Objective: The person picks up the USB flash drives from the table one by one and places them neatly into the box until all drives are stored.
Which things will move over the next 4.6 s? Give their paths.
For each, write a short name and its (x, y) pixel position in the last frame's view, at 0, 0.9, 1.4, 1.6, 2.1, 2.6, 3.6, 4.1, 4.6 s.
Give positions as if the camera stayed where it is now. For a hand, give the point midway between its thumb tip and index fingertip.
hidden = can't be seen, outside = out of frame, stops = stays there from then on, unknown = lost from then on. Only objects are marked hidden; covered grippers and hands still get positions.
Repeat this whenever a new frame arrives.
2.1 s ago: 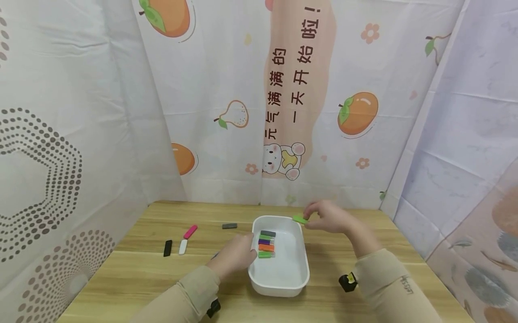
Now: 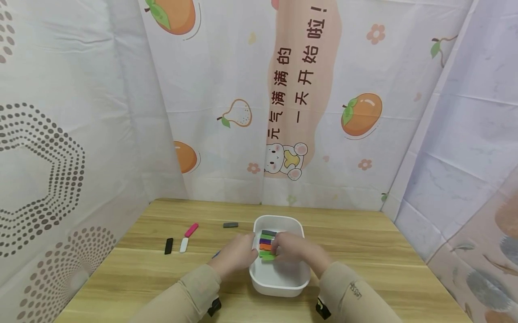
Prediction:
left hand: (254, 246) (254, 245) (254, 245) (254, 247) (256, 247) (255, 240) (245, 215) (237, 215) (226, 216)
right hand: (274, 262) (272, 263) (272, 259) (274, 253) (280, 242) (290, 233) (310, 226) (307, 236) (303, 242)

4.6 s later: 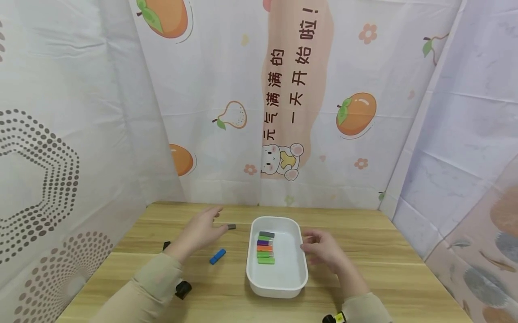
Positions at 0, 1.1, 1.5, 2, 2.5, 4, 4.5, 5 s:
left hand: (222, 218) (209, 216) (197, 216) (183, 222) (166, 229) (161, 257) stops

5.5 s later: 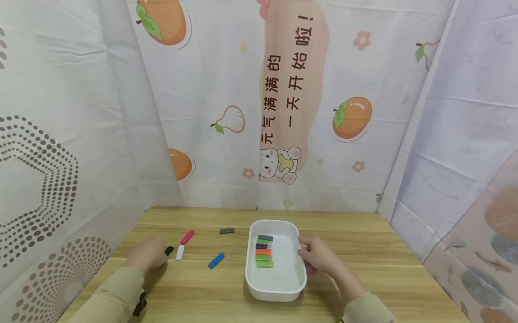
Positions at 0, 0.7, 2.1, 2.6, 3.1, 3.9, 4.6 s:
black USB flash drive: (168, 251) (172, 239) (224, 224) (237, 221) (251, 218) (273, 214) (278, 219)
left hand: (156, 261) (160, 252) (212, 234) (228, 230) (241, 228) (264, 223) (270, 226)

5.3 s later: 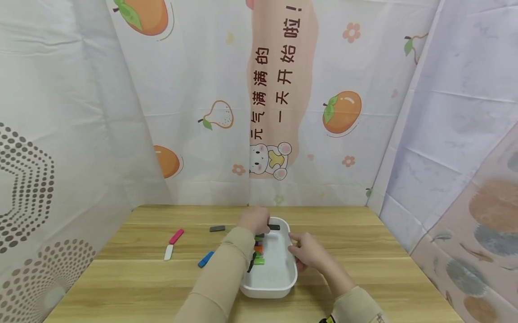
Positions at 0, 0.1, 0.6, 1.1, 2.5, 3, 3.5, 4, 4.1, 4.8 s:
left hand: (264, 232) (265, 232) (267, 234) (264, 236) (265, 233) (269, 225) (272, 216) (266, 211) (262, 209) (230, 209)

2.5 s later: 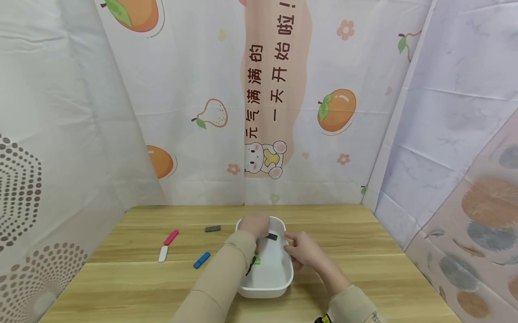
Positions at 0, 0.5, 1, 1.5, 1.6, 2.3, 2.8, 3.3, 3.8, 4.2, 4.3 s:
left hand: (261, 233) (265, 225) (267, 215) (261, 210) (258, 209) (225, 209) (199, 211) (183, 219) (171, 229) (162, 234) (162, 237)

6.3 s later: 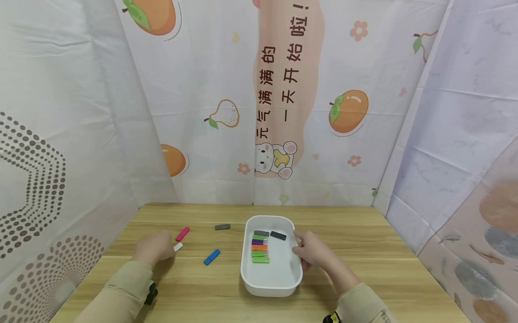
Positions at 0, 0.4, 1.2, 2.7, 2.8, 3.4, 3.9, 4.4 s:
white USB flash drive: (176, 248) (176, 248) (177, 245) (184, 227) (186, 225) (200, 220) (211, 217) (224, 214)
left hand: (162, 257) (162, 257) (164, 255) (171, 237) (174, 236) (189, 230) (201, 226) (214, 224)

